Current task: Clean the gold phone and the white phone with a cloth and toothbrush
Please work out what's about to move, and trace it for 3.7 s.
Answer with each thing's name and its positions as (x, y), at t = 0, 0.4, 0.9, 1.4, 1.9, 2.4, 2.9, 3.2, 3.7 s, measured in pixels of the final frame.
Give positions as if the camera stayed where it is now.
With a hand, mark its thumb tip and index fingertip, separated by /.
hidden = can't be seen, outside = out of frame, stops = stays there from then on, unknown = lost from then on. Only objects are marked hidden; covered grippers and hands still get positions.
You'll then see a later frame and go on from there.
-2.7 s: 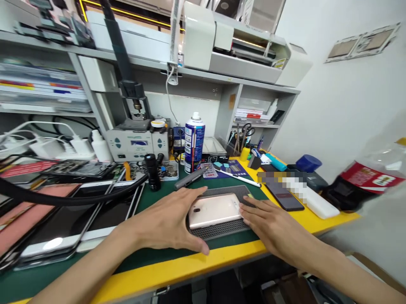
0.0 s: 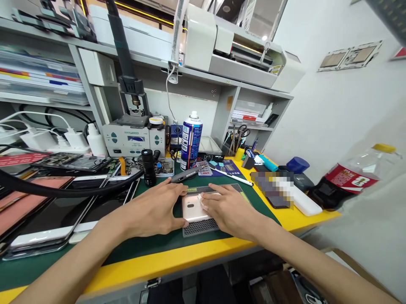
gold phone with white front: (202, 207) (200, 208) (199, 208) (199, 208) (199, 207) (200, 208) (210, 206) stops
small white cloth: (202, 203) (198, 205) (200, 207) (200, 204) (200, 196) (192, 204) (182, 214) (182, 204) (204, 214)
left hand: (190, 223)/(190, 194) (188, 223)/(191, 196) (188, 222)/(190, 197) (187, 224)/(190, 197) (187, 224)/(188, 188) (186, 224)/(189, 187) (173, 216)/(183, 186) (169, 208)/(188, 192) (178, 208)/(187, 193)
right hand: (212, 211)/(205, 211) (208, 213)/(201, 213) (207, 212)/(202, 212) (208, 211)/(200, 210) (206, 204)/(200, 201) (189, 213)/(190, 217) (193, 220)/(181, 215) (191, 220)/(181, 211) (212, 237)/(203, 218)

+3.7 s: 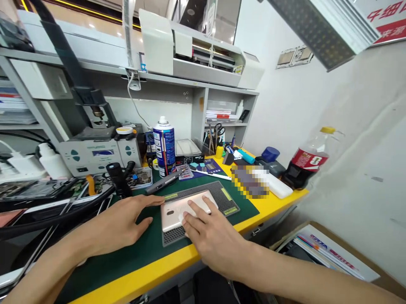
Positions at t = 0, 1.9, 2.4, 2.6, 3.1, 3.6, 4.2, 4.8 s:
gold phone with white front: (188, 210) (189, 209) (191, 204) (193, 202) (199, 196) (194, 185) stops
left hand: (154, 218)/(166, 200) (166, 222)/(169, 195) (163, 219)/(171, 189) (166, 214)/(176, 188) (171, 208)/(183, 191) (161, 197)/(176, 180) (170, 204)/(176, 180) (169, 206)/(177, 182)
right hand: (192, 240)/(183, 222) (231, 152)/(233, 149) (192, 166)/(191, 179) (189, 169)/(190, 187) (198, 172)/(194, 187) (204, 167)/(195, 188) (206, 165)/(200, 187) (206, 161)/(195, 188)

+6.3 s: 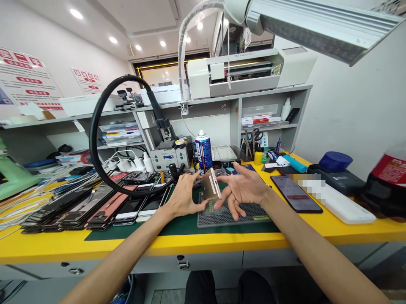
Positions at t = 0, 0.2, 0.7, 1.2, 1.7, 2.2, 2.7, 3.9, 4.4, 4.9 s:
gold phone with white front: (210, 187) (208, 188) (197, 192) (200, 197) (202, 201) (203, 207) (206, 208) (206, 194) stops
left hand: (205, 200)/(203, 172) (206, 202)/(204, 174) (206, 207)/(203, 173) (209, 209)/(208, 178) (206, 205)/(208, 181) (206, 205)/(209, 180) (204, 202)/(206, 176) (194, 188)/(194, 165) (210, 198)/(203, 162) (209, 212)/(206, 165)
right hand: (231, 162)/(210, 183) (234, 176)/(207, 183) (210, 219)/(202, 176) (199, 223)/(197, 173) (195, 228)/(193, 184) (194, 231)/(192, 193) (214, 198)/(224, 171) (203, 205)/(205, 202) (205, 210)/(207, 202) (203, 224)/(207, 209)

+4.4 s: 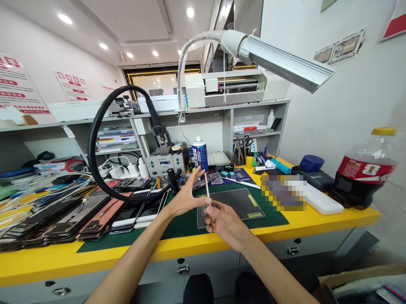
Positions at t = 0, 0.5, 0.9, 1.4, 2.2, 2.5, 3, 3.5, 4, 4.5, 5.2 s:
gold phone with white front: (208, 196) (207, 197) (208, 196) (209, 197) (208, 200) (208, 202) (209, 206) (210, 208) (205, 199) (203, 187) (209, 186)
left hand: (211, 198)/(202, 166) (210, 211)/(205, 168) (211, 209)/(207, 168) (213, 198)/(206, 164) (208, 182)/(204, 163) (208, 177)/(204, 162) (208, 172)/(206, 163) (212, 179)/(212, 170) (206, 180)/(201, 156) (203, 182)/(200, 162) (211, 190)/(211, 172)
right hand: (207, 209)/(207, 203) (206, 221)/(207, 208) (207, 226)/(209, 209) (209, 232)/(206, 201) (208, 233)/(206, 201) (209, 235)/(206, 199) (209, 240)/(207, 198) (206, 244)/(208, 192) (200, 231)/(205, 182) (203, 215)/(198, 178) (206, 210)/(203, 182)

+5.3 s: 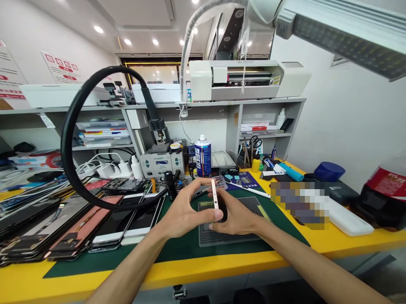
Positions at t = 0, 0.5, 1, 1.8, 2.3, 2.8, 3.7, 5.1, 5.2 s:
gold phone with white front: (216, 200) (217, 203) (217, 211) (216, 214) (214, 222) (209, 203) (205, 201) (213, 204) (213, 204)
left hand: (221, 211)/(218, 184) (222, 216)/(219, 188) (219, 200)/(219, 197) (215, 188)/(218, 199) (215, 193)/(216, 203) (198, 195)/(201, 185) (197, 182)/(199, 176) (207, 178)/(209, 173) (207, 179)/(210, 173)
right hand: (212, 228)/(206, 189) (212, 227)/(206, 190) (213, 232)/(205, 197) (213, 233)/(206, 198) (215, 236)/(205, 200) (216, 211)/(217, 183) (246, 221)/(212, 188) (217, 232)/(212, 178) (216, 229)/(211, 175)

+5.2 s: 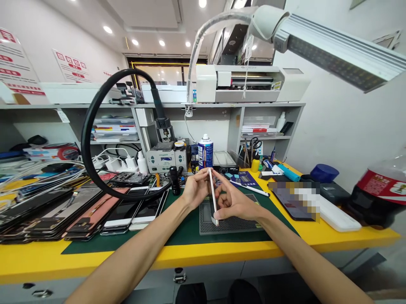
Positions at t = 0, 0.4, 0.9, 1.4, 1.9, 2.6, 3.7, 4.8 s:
gold phone with white front: (213, 196) (213, 198) (213, 198) (214, 199) (213, 199) (218, 205) (220, 192) (207, 182)
left hand: (209, 174)/(211, 169) (208, 174)/(211, 169) (209, 173)/(212, 170) (210, 172)/(213, 170) (210, 173)/(215, 170) (224, 200)/(224, 181) (230, 209)/(228, 169) (217, 180)/(203, 173)
right hand: (215, 216)/(213, 171) (213, 202)/(209, 161) (210, 188)/(204, 168) (210, 172)/(205, 169) (208, 166)/(208, 172) (214, 171)/(208, 162) (219, 171)/(210, 176) (215, 171)/(199, 176)

